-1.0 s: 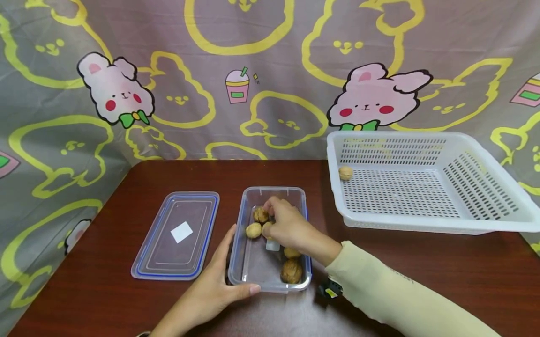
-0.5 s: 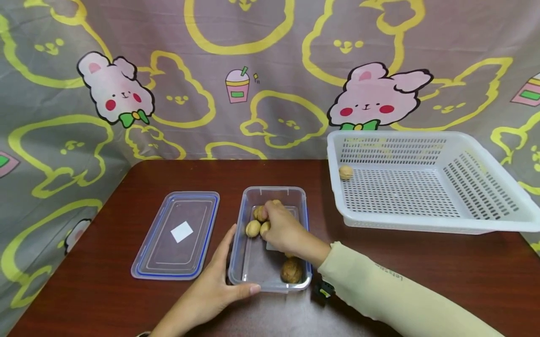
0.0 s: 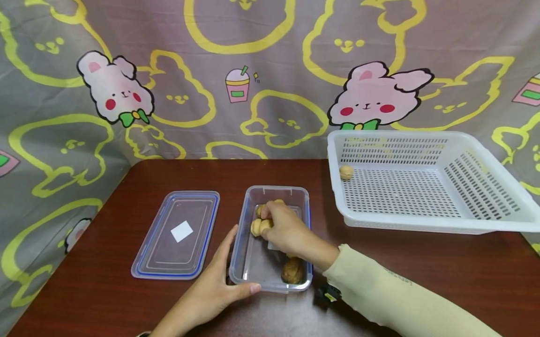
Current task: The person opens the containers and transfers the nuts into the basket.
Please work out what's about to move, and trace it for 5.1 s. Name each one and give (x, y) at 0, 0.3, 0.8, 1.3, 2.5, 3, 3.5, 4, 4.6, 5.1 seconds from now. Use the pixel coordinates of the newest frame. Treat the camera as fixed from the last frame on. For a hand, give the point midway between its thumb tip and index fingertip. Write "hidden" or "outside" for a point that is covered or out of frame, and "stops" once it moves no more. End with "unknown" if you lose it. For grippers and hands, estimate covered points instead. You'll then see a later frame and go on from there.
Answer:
light tan walnut: (266, 227) (268, 221) (285, 192) (342, 143) (362, 167) (361, 172) stops
right hand: (263, 228) (264, 222) (282, 192) (344, 139) (360, 165) (359, 170) (358, 171) (358, 171) (367, 160) (357, 146)

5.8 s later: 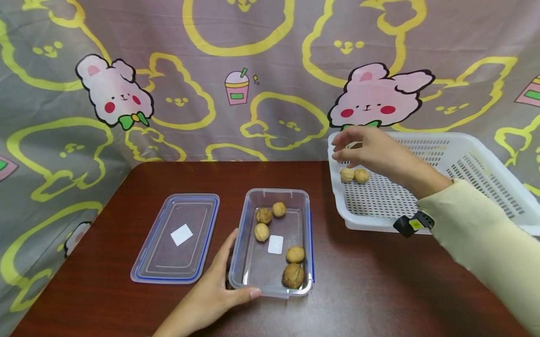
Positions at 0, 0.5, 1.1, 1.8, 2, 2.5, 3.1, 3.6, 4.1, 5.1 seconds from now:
pale cream walnut: (262, 232) (262, 232) (262, 232) (261, 231) (257, 233) (253, 236) (252, 247) (252, 258) (250, 261) (253, 241)
right hand: (332, 153) (298, 179) (271, 215) (260, 229) (258, 231) (255, 235) (250, 238) (251, 246) (252, 264) (253, 244)

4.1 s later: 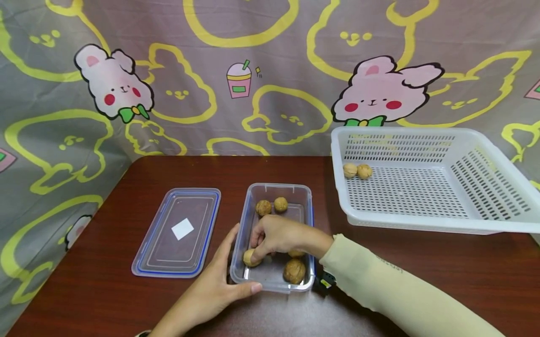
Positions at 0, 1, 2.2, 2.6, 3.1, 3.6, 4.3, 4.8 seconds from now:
pale cream walnut: (251, 257) (255, 237) (337, 159) (367, 143) (368, 158) (363, 175) (357, 186) (354, 187)
right hand: (253, 260) (255, 240) (336, 158) (366, 140) (367, 155) (361, 175) (353, 185) (352, 183)

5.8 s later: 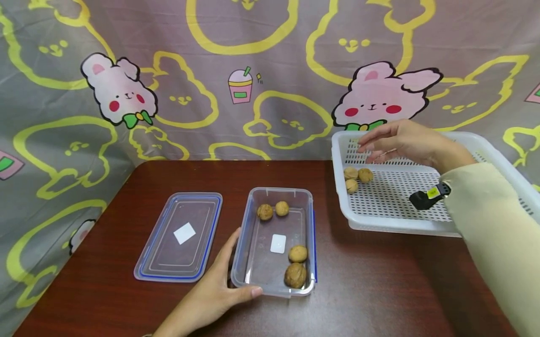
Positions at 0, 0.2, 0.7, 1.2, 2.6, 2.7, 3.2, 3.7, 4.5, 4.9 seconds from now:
right hand: (361, 146) (353, 142) (317, 160) (288, 185) (260, 212) (259, 213) (261, 215) (260, 217) (255, 218) (254, 215)

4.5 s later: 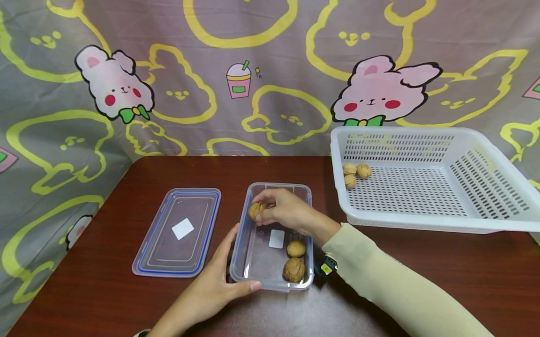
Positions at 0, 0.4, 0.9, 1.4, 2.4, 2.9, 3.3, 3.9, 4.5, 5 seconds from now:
dark brown walnut: (257, 212) (258, 210) (278, 187) (332, 148) (377, 161) (374, 174) (370, 179) (364, 182) stops
right hand: (253, 213) (253, 211) (274, 187) (330, 147) (378, 159) (374, 171) (368, 177) (365, 178) (368, 152) (349, 137)

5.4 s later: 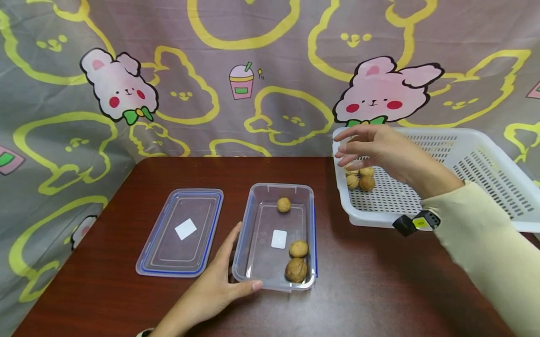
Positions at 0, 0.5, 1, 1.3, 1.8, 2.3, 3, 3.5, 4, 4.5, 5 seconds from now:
small golden walnut: (284, 205) (284, 205) (284, 205) (282, 202) (277, 203) (266, 203) (260, 209) (258, 217) (259, 215) (269, 206) (322, 171)
right hand: (337, 144) (307, 165) (281, 190) (274, 195) (271, 200) (267, 205) (259, 211) (254, 217) (256, 215) (266, 205) (320, 168)

